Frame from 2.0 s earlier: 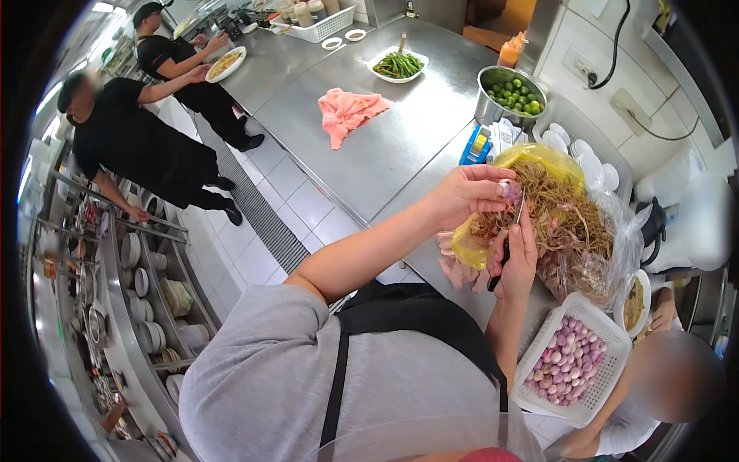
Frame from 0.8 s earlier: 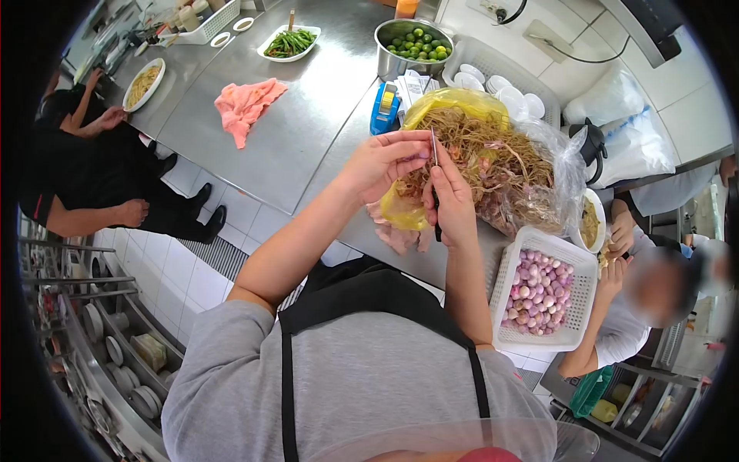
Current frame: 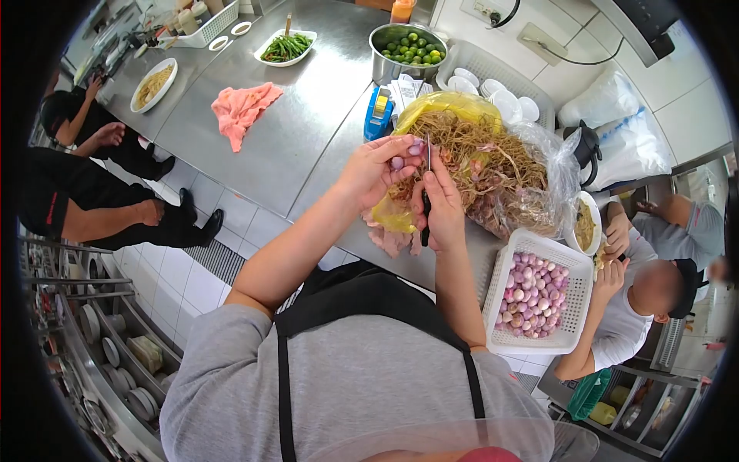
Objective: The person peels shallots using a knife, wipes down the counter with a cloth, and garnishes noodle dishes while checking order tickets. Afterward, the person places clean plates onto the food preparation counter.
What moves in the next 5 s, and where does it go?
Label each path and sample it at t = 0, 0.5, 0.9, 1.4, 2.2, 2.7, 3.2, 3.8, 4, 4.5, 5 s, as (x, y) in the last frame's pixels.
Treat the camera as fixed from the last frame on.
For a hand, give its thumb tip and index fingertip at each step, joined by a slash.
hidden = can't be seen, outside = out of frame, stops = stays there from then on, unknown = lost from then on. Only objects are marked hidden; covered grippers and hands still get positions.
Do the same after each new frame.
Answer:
pink cleaning cloth: (241, 111) (241, 111) (241, 111) (241, 111) (241, 111) (241, 111) (244, 108) (243, 149) (252, 148) (187, 202) (125, 187)
black-handled paring knife: (427, 189) (427, 189) (427, 192) (438, 164) (464, 141) hidden hidden hidden hidden hidden hidden
small purple shallots: (413, 149) (417, 147) (413, 146) (391, 138) hidden hidden hidden hidden hidden hidden hidden
left hand: (404, 137)/(414, 138) (404, 134)/(411, 134) (403, 135)/(412, 131) (384, 129)/(401, 119) (421, 87)/(445, 93) (279, 124)/(270, 109) (242, 124)/(241, 114) (255, 172)/(253, 153) (254, 172)/(254, 155) (184, 183)/(187, 177) (111, 196)/(115, 203)
right hand: (427, 171)/(426, 145) (427, 172)/(428, 145) (428, 174)/(423, 146) (438, 163)/(441, 144) (453, 144)/(458, 148) (462, 131)/(472, 109) (412, 112)/(419, 95) (246, 138)/(251, 132) (297, 117)/(304, 116) (200, 177)/(201, 154) (131, 147)/(130, 150)

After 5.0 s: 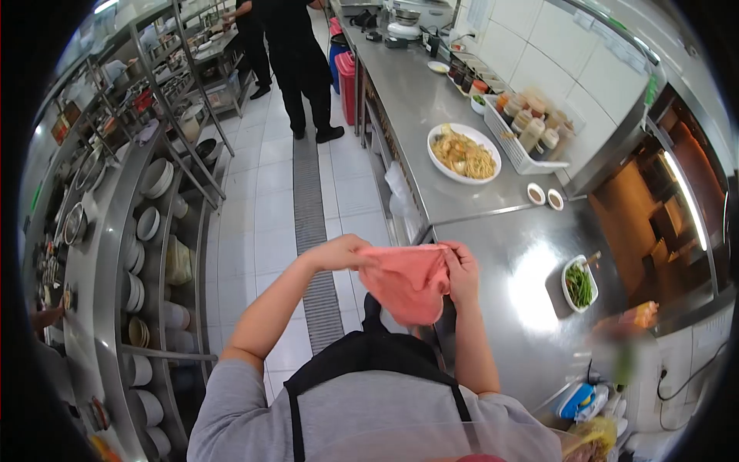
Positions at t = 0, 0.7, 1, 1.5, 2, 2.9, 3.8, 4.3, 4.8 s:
pink cleaning cloth: (406, 280) (378, 117) (375, 79) (383, 65) (393, 92) (393, 92) (393, 92) (392, 84) (395, 92)
small metal tongs: hidden hidden hidden hidden (451, 80) (436, 79) (499, 80) (509, 96) (516, 98)
left hand: (378, 262)/(367, 264) (356, 93)/(368, 94) (373, 57)/(378, 56) (383, 53)/(388, 54) (400, 81)/(399, 85) (399, 80)/(399, 83) (397, 82)/(401, 81) (398, 74)/(400, 73) (405, 89)/(402, 94)
right hand: (448, 246)/(441, 242) (465, 138)/(460, 138) (477, 89)/(480, 92) (495, 86)/(494, 88) (445, 67)/(454, 67) (433, 66)/(441, 67) (489, 70)/(501, 68) (500, 85)/(512, 85) (459, 103)/(469, 104)

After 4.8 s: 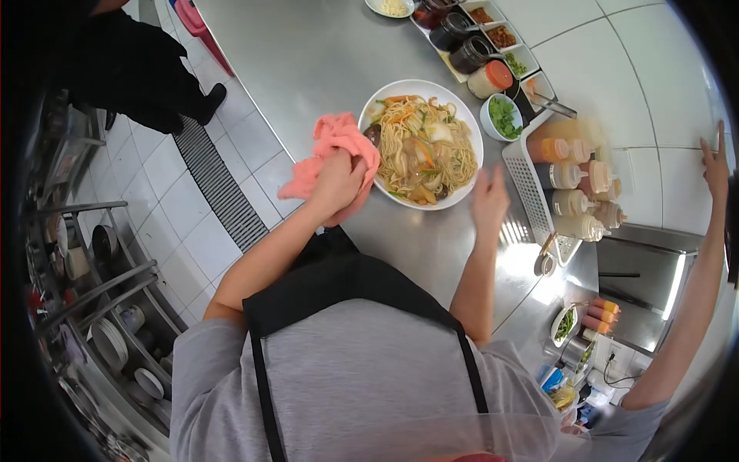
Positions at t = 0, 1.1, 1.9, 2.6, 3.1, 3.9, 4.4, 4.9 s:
pink cleaning cloth: (335, 159) (338, 109) (320, 134) (341, 110) (337, 74) (341, 69) (338, 71) (338, 78)
white plate of stir-fried noodles: (420, 144) (400, 145) (399, 143) (426, 123) stops
metal spoon: hidden hidden hidden hidden (520, 82) (543, 86) (495, 99) (487, 113)
left hand: (362, 158)/(353, 159) (375, 89)/(373, 91) (351, 90)/(342, 91) (369, 81)/(364, 84) (359, 31)/(361, 18) (339, 76)/(339, 66) (338, 77)/(338, 66) (369, 80)/(368, 79)
right hand: (481, 173)/(496, 162) (442, 82)/(432, 65) (463, 139)/(453, 108) (523, 55)/(526, 54) (532, 69)/(531, 71) (549, 77)/(543, 70) (523, 124)/(512, 106) (514, 138)/(505, 120)

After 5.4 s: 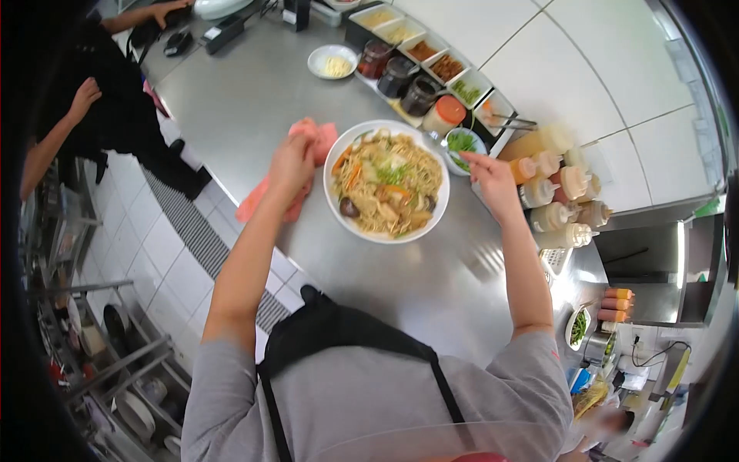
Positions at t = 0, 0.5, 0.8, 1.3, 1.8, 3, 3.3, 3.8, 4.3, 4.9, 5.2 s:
pink cleaning cloth: (303, 156) (302, 153) (302, 152) (301, 156) (300, 158) (293, 176) (325, 217) (316, 226) (346, 243) (378, 261) (387, 275)
white plate of stir-fried noodles: (387, 181) (387, 181) (387, 181) (387, 181) (387, 181) (387, 181) (389, 184) (387, 194) (415, 269) (466, 303) (466, 297)
metal spoon: (450, 150) (462, 114) (468, 97) (474, 75) (428, 152) hidden hidden hidden hidden hidden hidden
left hand: (310, 141)/(312, 137) (308, 145)/(310, 140) (309, 145)/(310, 141) (307, 146)/(309, 141) (307, 145)/(308, 141) (304, 141)/(308, 137) (324, 185)/(321, 169) (325, 169)/(325, 158) (386, 216)/(390, 209) (440, 253)/(435, 247) (432, 263)/(419, 260)
right hand: (476, 163)/(465, 149) (462, 57)/(462, 58) (462, 66)/(464, 69) (479, 69)/(475, 69) (456, 172)/(442, 156) (457, 215)/(468, 203) (427, 225)/(431, 211) (427, 238)/(435, 217) (467, 255)/(459, 239) (450, 264)/(445, 251) (526, 313)/(531, 304)

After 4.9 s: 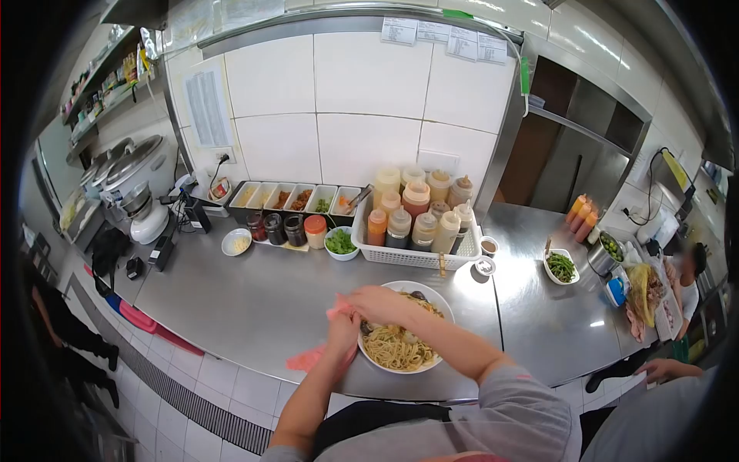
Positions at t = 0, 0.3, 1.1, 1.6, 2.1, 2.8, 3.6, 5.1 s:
pink cleaning cloth: (324, 343) (332, 349) (359, 361) (356, 351) (359, 347) (366, 372) (323, 327) (318, 338)
white plate of stir-fried noodles: (404, 329) (411, 328) (425, 322) (422, 307) stops
left hand: (359, 311)/(358, 311) (360, 321)/(355, 327) (373, 321)/(368, 315) (362, 309)/(360, 316) (359, 312)/(356, 309) (361, 369)/(357, 367) (339, 316)/(332, 317) (370, 348)/(347, 337)
right hand: (356, 310)/(349, 305) (461, 299)/(462, 290) (469, 318)/(459, 313) (486, 288)/(480, 291) (559, 275)/(550, 274) (398, 380)/(384, 359) (471, 363)/(467, 359) (571, 345)/(569, 341)

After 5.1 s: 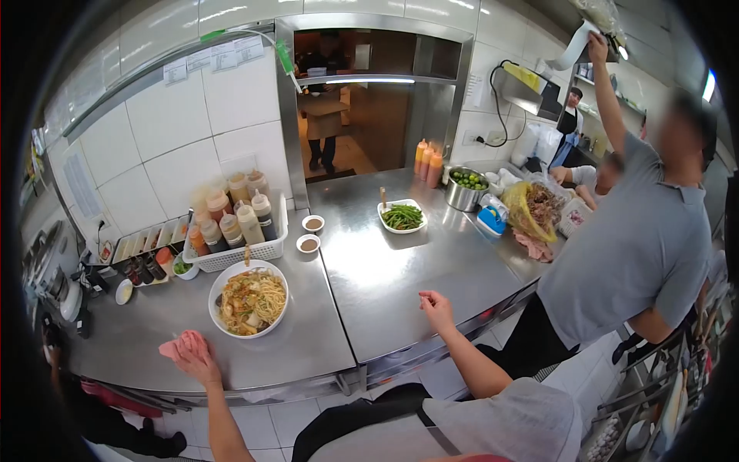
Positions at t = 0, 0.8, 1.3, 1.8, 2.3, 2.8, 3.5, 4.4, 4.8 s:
left hand: (203, 343)/(181, 336) (301, 395)/(276, 389) (364, 332)/(355, 327) (376, 318)/(375, 325) stops
right hand: (422, 294)/(419, 290) (515, 174)/(512, 172) (522, 142)/(519, 140) (471, 184)/(466, 188) (421, 269)/(417, 267) (484, 194)/(480, 190) (526, 207)/(522, 206) (514, 231)/(507, 231) (518, 228)/(512, 229)

